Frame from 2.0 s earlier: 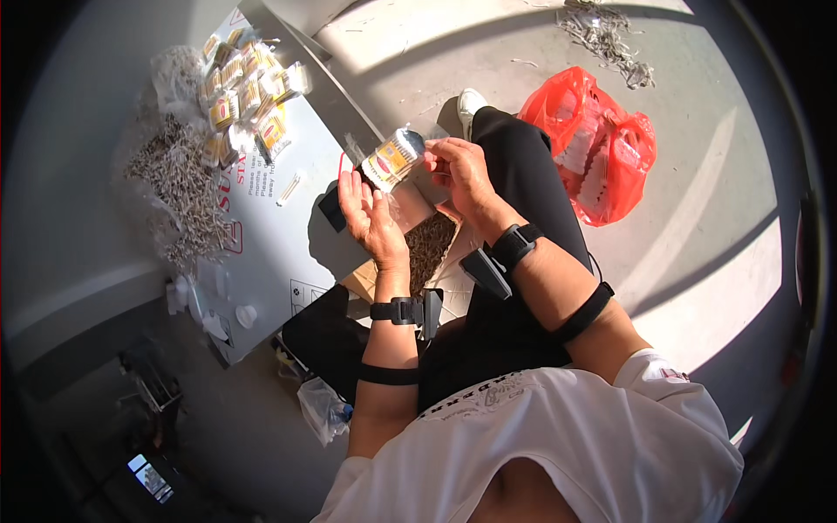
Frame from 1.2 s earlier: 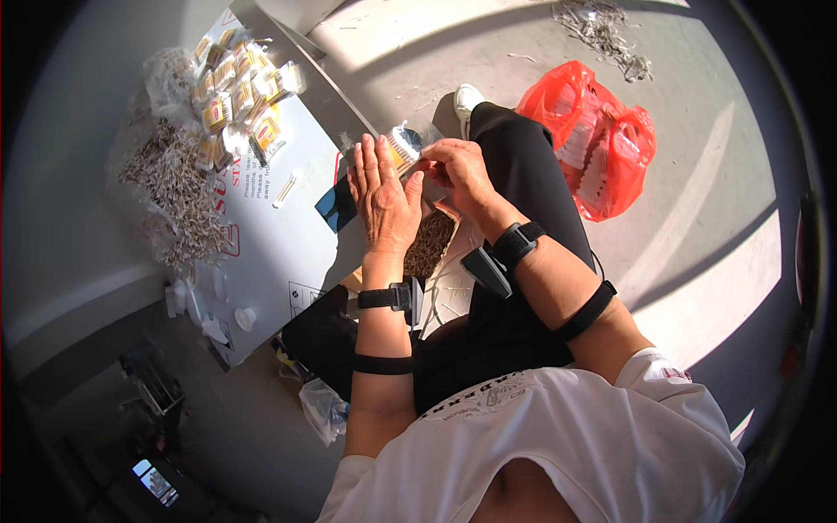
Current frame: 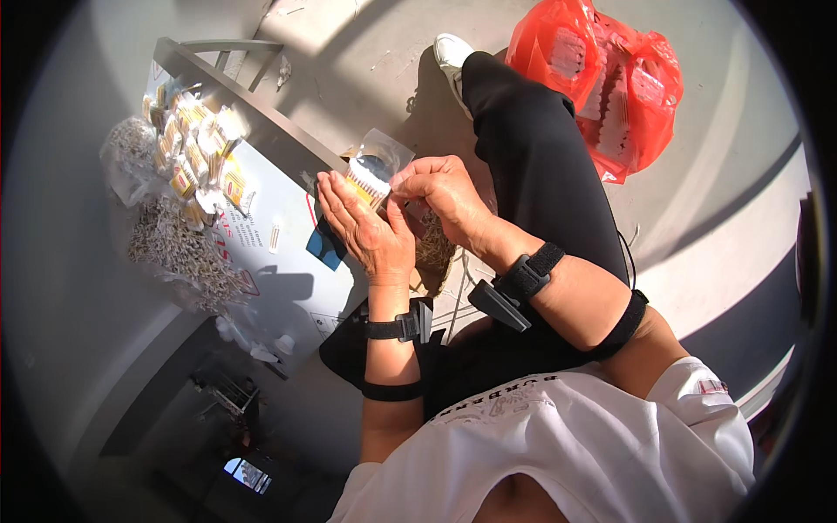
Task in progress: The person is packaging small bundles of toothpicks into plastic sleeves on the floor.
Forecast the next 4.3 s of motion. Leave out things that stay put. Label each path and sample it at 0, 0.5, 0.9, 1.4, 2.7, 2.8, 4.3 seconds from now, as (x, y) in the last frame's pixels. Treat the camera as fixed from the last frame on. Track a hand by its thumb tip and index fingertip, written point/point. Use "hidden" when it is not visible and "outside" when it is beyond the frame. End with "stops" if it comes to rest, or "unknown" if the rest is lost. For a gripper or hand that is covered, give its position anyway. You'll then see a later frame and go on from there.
clear packet of cotton swabs with yellow label: (366, 183) (365, 191) (364, 197) (364, 206) (360, 204) (359, 203) (363, 196)
left hand: (394, 190)/(330, 171) (369, 216)/(328, 184) (360, 220)/(328, 191) (356, 231)/(325, 199) (347, 231)/(306, 205) (344, 230)/(304, 204) (321, 242)/(306, 201)
right hand: (398, 189)/(391, 188) (400, 212)/(389, 204) (391, 210)/(392, 203) (393, 212)/(387, 205) (379, 189)/(382, 195) (378, 188)/(383, 195) (397, 186)/(365, 171)

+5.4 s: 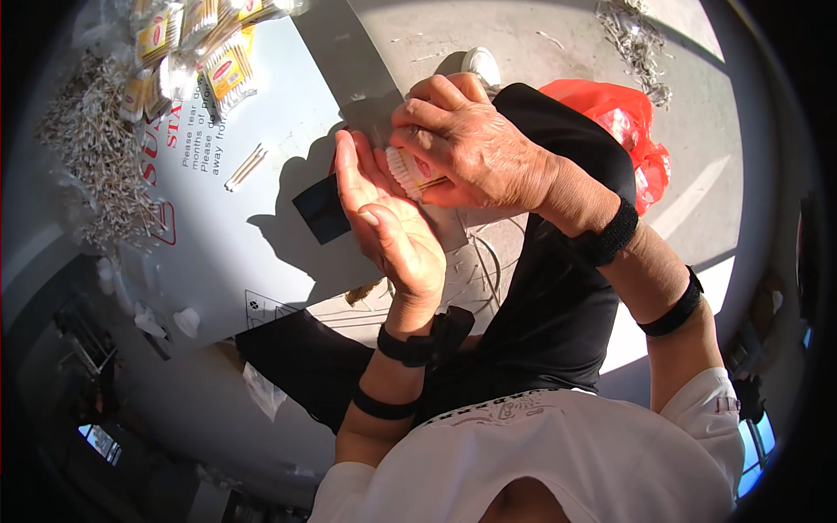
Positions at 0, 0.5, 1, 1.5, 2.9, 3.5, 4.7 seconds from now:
clear packet of cotton swabs with yellow label: (421, 169) (437, 157) (440, 149) (438, 149) (418, 158) (412, 159) (427, 161)
left hand: (362, 210)/(342, 137) (464, 223)/(389, 137) (472, 210)/(407, 141) (416, 159)/(429, 96) (431, 156)/(457, 112) (416, 148)/(439, 100) (428, 140)/(416, 69)
right hand: (432, 186)/(398, 140) (450, 175)/(436, 93) (458, 179)/(447, 123) (435, 174)/(432, 148) (410, 166)/(418, 170) (414, 155)/(415, 153) (447, 150)/(433, 154)

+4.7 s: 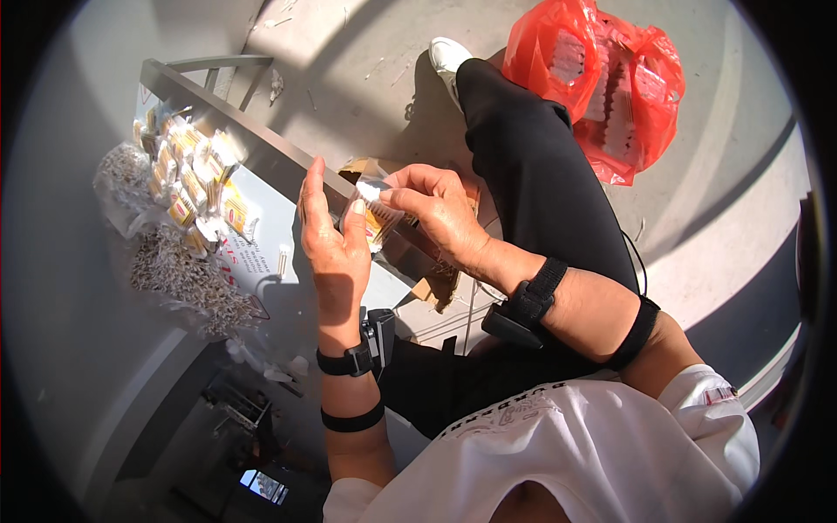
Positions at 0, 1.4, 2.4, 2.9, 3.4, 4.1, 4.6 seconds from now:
left hand: (364, 200)/(322, 159) (397, 233)/(322, 225) unknown
right hand: (387, 195)/(387, 198) (377, 211)/(362, 155) (400, 223)/(360, 206) (410, 221)/(352, 199) (407, 215)/(355, 199) (406, 218)/(358, 197) (401, 217)/(350, 192)

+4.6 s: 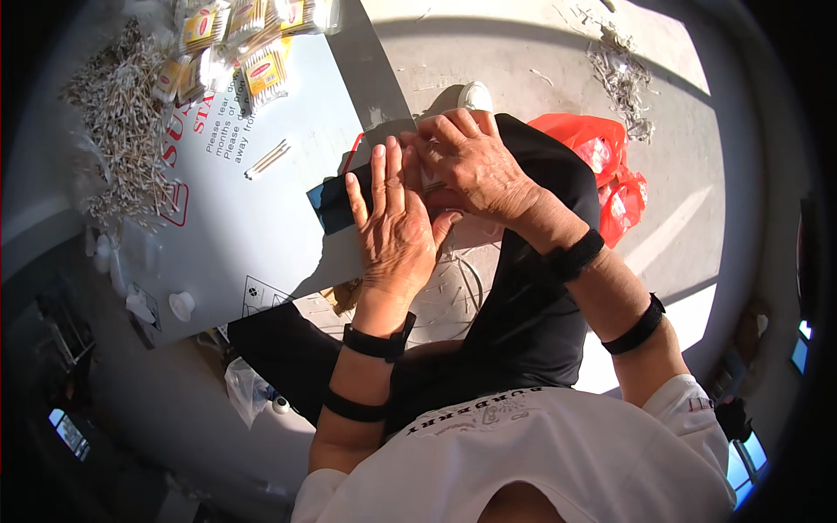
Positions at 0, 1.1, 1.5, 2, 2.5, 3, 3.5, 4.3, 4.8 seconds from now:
left hand: (461, 209)/(406, 155) (435, 167)/(452, 124) (438, 160)/(454, 126) (439, 158)/(456, 128) (438, 153)/(451, 125) (437, 165)/(454, 132) (464, 192)/(424, 117) (440, 195)/(411, 132) (456, 193)/(410, 131)
right hand: (431, 189)/(412, 136) (434, 170)/(440, 167) (433, 173)/(438, 179) (430, 171)/(436, 172) (428, 169)/(432, 170) (420, 175)/(425, 173) (451, 154)/(439, 162) (445, 143)/(442, 161) (449, 146)/(448, 158)

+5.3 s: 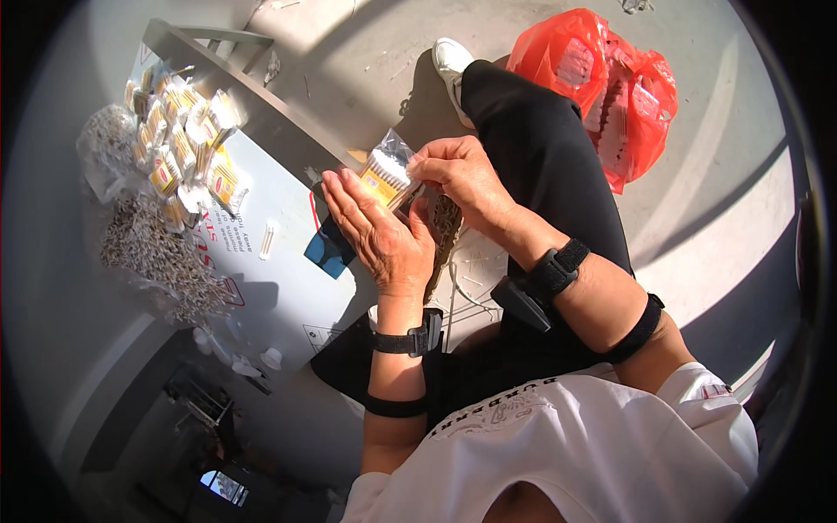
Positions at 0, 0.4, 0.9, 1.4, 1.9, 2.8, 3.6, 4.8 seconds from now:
clear packet of cotton swabs with yellow label: (383, 180) (384, 184) (382, 189) (377, 191) (378, 192) (376, 192) stops
left hand: (422, 193)/(344, 170) (396, 210)/(345, 156) (375, 178)/(382, 121) (372, 174)/(380, 126) (366, 173)/(378, 127) (294, 229)/(274, 197) (336, 259)/(309, 215) (346, 245)/(319, 195)
right hand: (405, 164)/(407, 177) (402, 192)/(402, 177) (387, 187)/(402, 182) (386, 183)/(406, 183) (393, 187)/(405, 181) (379, 154)/(379, 169) (393, 207)/(355, 148) (404, 207)/(352, 170)

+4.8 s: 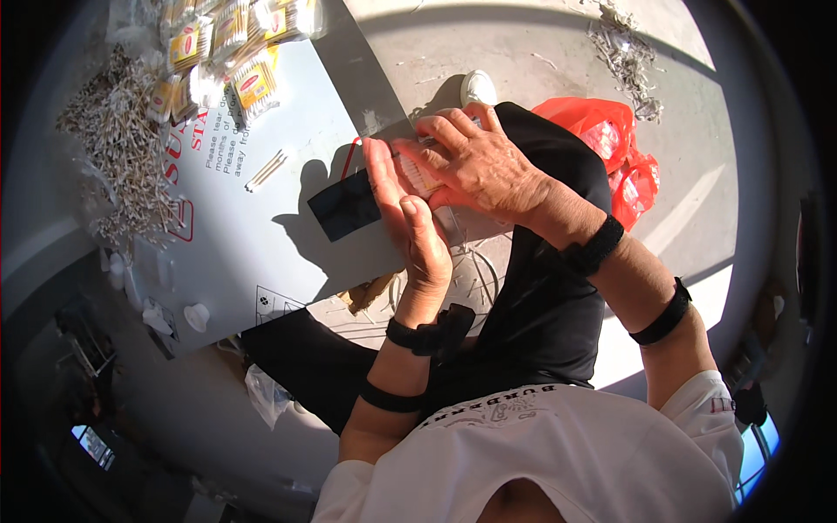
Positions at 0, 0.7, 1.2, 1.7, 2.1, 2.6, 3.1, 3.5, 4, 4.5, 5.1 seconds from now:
left hand: (398, 202)/(367, 144) (419, 203)/(376, 149) (370, 205)/(369, 170) (351, 182)/(369, 163) (351, 177)/(365, 162) (401, 181)/(369, 147) (406, 188)/(397, 170) (424, 199)/(394, 166) (442, 217)/(384, 170) (467, 214)/(398, 162) (475, 218)/(415, 169)
right hand: (430, 196)/(403, 138) (440, 129)/(442, 122) (448, 194)/(411, 142) (439, 202)/(407, 147) (439, 202)/(407, 147) (439, 203)/(406, 144) (442, 200)/(413, 137) (441, 197)/(406, 144) stops

